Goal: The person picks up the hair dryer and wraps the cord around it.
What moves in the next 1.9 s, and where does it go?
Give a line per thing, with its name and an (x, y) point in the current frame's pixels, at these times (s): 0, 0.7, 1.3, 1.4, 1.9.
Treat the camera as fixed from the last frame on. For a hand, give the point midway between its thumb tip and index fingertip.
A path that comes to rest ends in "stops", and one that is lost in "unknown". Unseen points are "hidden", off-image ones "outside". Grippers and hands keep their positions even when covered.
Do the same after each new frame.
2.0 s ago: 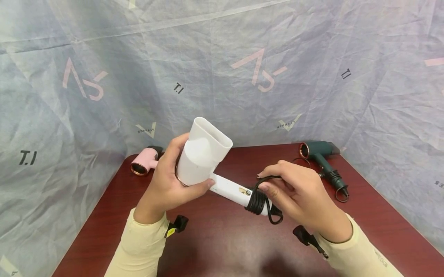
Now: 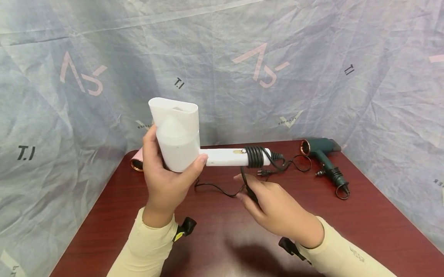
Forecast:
white hair dryer: (187, 145) (211, 146) (220, 158) (222, 160) hidden
left hand: (186, 138) (206, 144) (218, 156) (219, 157) unknown
right hand: (238, 191) (245, 179) (254, 174) (252, 176) unknown

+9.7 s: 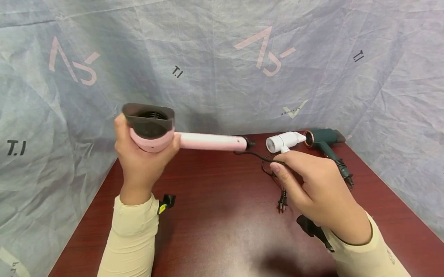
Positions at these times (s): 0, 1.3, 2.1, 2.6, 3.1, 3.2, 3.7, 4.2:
pink hair dryer: (170, 138) (168, 149) (157, 138) (153, 135) (178, 145) (182, 148) (179, 153) hidden
left hand: (159, 122) (158, 131) (145, 121) (142, 118) (170, 126) (173, 128) (174, 136) unknown
right hand: (274, 170) (268, 160) (251, 171) (249, 180) (264, 172) (266, 171) (273, 165) unknown

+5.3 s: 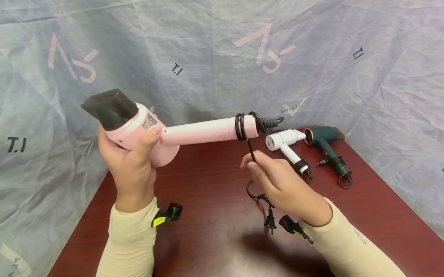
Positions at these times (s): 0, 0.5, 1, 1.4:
pink hair dryer: (156, 134) (144, 131) (144, 130) hidden
left hand: (146, 116) (126, 111) (131, 112) unknown
right hand: (246, 168) (240, 183) (252, 189) unknown

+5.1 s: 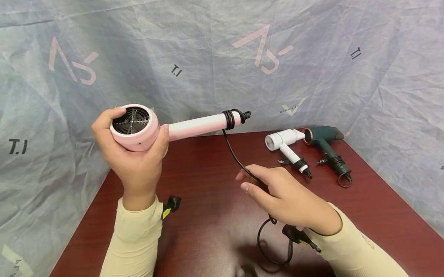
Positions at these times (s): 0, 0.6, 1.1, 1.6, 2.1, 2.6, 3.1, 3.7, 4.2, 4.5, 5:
pink hair dryer: (156, 131) (162, 131) (165, 131) (187, 142) (185, 146) (181, 148) (175, 142) (165, 135) (160, 135) (163, 137) hidden
left hand: (146, 118) (152, 116) (155, 117) (177, 125) (177, 129) (173, 129) (163, 121) (151, 117) (146, 117) (148, 121) unknown
right hand: (240, 185) (241, 186) (243, 186) (255, 170) (266, 157) (260, 156) (258, 165) (243, 174) (241, 181) (244, 185) unknown

